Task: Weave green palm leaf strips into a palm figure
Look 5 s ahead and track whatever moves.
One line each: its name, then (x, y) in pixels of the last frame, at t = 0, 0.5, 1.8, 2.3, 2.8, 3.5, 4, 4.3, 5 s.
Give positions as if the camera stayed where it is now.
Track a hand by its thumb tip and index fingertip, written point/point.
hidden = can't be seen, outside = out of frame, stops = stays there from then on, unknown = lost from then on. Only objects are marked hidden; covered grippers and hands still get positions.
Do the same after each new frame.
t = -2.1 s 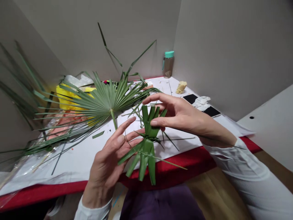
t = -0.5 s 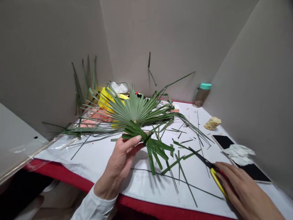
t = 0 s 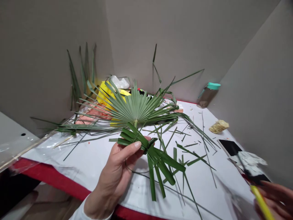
large woven palm leaf butterfly: (148, 146) (147, 145) (156, 152) (156, 154) (146, 145) (156, 158) (161, 159) (164, 165) (163, 170)
scissors with red and yellow handles: hidden hidden (184, 145) (185, 143) (190, 138) (208, 142) (192, 155) (202, 161) (198, 161)
left hand: (143, 141)/(137, 141) (144, 139)/(137, 140) (153, 144)/(150, 140) (154, 144)/(152, 141) (143, 137)/(140, 134) (160, 153)/(154, 144) (165, 155)/(157, 145) (165, 158)/(158, 156) (171, 177)/(155, 171)

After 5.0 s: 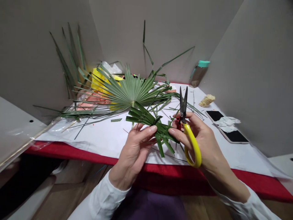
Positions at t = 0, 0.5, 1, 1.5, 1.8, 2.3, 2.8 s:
large woven palm leaf butterfly: (156, 125) (158, 127) (156, 127) (167, 136) (163, 129) stops
scissors with red and yellow handles: (183, 117) (181, 120) (208, 118) (185, 121) (208, 119) (200, 121) (208, 120)
left hand: (161, 126)/(150, 127) (160, 128)/(155, 124) (159, 131)/(146, 130) (172, 139)/(164, 132) (168, 132)/(158, 127) (167, 129)/(160, 125) (172, 133)/(163, 128)
right hand: (163, 130)/(175, 121) (166, 132)/(172, 123) (194, 125)/(193, 120) (173, 131)/(177, 123) (188, 131)/(191, 119) (178, 133)/(187, 119) (183, 129)/(194, 119)

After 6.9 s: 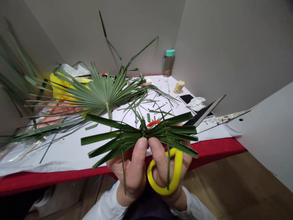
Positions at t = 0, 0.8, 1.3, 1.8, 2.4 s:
large woven palm leaf butterfly: (143, 131) (140, 134) (142, 132) (136, 127) (72, 91)
scissors with red and yellow handles: (183, 131) (181, 132) (181, 131) (183, 121) (184, 112)
left hand: (141, 142)/(141, 135) (138, 145)/(138, 142) unknown

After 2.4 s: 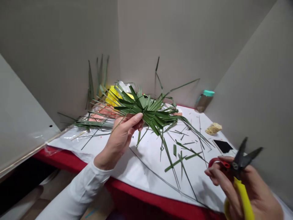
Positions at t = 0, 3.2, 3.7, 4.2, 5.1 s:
large woven palm leaf butterfly: (144, 112) (103, 143) (96, 139) (95, 135) (92, 127)
scissors with red and yellow handles: (236, 169) hidden hidden hidden (170, 148)
small dark woven palm leaf butterfly: (87, 124) (87, 124) (84, 127) (79, 123) (124, 78)
left hand: (145, 114)/(140, 120) (99, 148)/(103, 144) (93, 143)/(98, 139) unknown
right hand: (209, 166)/(215, 161) (110, 114)/(110, 111) (85, 131)/(87, 126) (76, 129)/(78, 121) (128, 86)/(129, 67)

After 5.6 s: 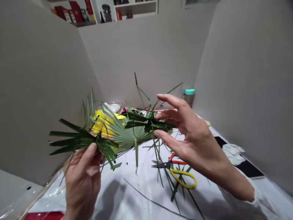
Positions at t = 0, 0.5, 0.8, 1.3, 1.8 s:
large woven palm leaf butterfly: (97, 141) (134, 101) (141, 98) (137, 98) (121, 96)
small dark woven palm leaf butterfly: (150, 123) (183, 113) (182, 112) (191, 112) (197, 109)
left hand: (94, 145)/(96, 143) (135, 104)/(129, 114) (143, 100)/(138, 111) (139, 100)/(133, 117) (123, 100)/(120, 116)
right hand: (158, 129)/(157, 97) (192, 120)/(204, 80) (191, 120)/(203, 81) (195, 120)/(212, 79) (199, 119)/(218, 76)

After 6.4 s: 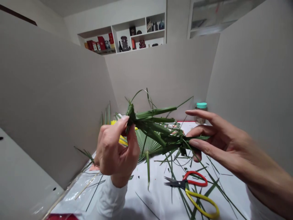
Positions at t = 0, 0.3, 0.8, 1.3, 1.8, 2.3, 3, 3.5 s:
large woven palm leaf butterfly: (133, 119) (138, 118) (134, 123) (137, 118) (128, 111) (136, 115) (137, 116) (126, 111)
small dark woven palm leaf butterfly: (183, 142) (183, 142) (185, 136) (192, 132) (188, 135) (191, 134) (189, 136) (187, 145)
left hand: (133, 127)/(125, 116) (133, 126)/(135, 117) (134, 132)/(129, 124) (135, 124)/(131, 114) (126, 119)/(119, 123) (128, 119)/(127, 122) (129, 121)/(126, 124) (122, 114)/(120, 117)
right hand: (189, 136)/(185, 115) (189, 137)/(185, 114) (192, 134)/(189, 112) (197, 129)/(196, 109) (193, 131)/(192, 112) (195, 128)/(194, 111) (196, 131)/(192, 113) (192, 141)/(186, 119)

